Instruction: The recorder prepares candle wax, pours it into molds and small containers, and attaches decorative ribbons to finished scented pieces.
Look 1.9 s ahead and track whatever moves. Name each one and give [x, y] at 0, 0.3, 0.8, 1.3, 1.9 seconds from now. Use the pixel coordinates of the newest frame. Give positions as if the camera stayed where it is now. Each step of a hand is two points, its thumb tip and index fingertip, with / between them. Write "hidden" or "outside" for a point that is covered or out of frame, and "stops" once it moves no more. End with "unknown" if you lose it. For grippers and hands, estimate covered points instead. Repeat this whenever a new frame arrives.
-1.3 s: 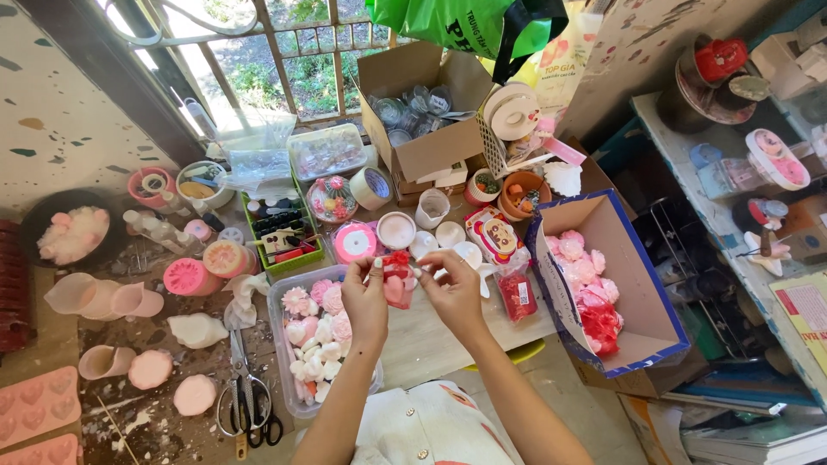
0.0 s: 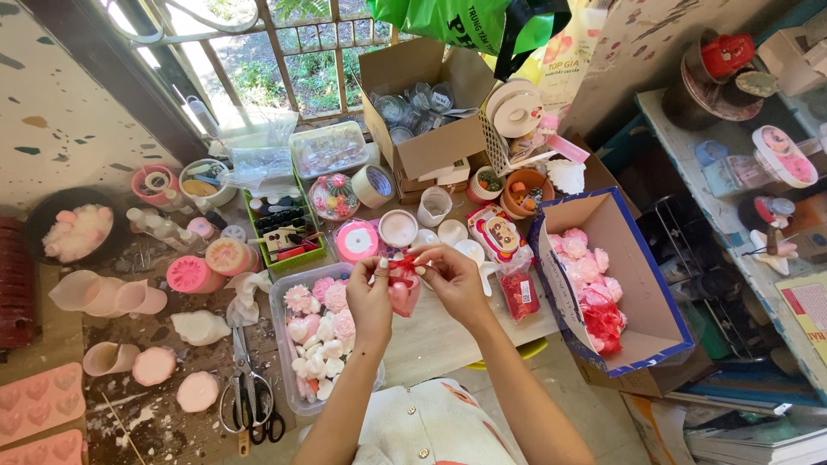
red mesh pouch with wax heart: [403, 288] [393, 292] [393, 291] [412, 305] [595, 324]
left hand: [383, 261]/[386, 265] [361, 261]/[369, 263] [355, 263]/[363, 267] [384, 270]/[388, 271] [296, 292]/[298, 286]
right hand: [417, 270]/[417, 265] [422, 282]/[425, 280] [434, 289]/[437, 286] [443, 285]/[444, 272] [606, 305]/[620, 305]

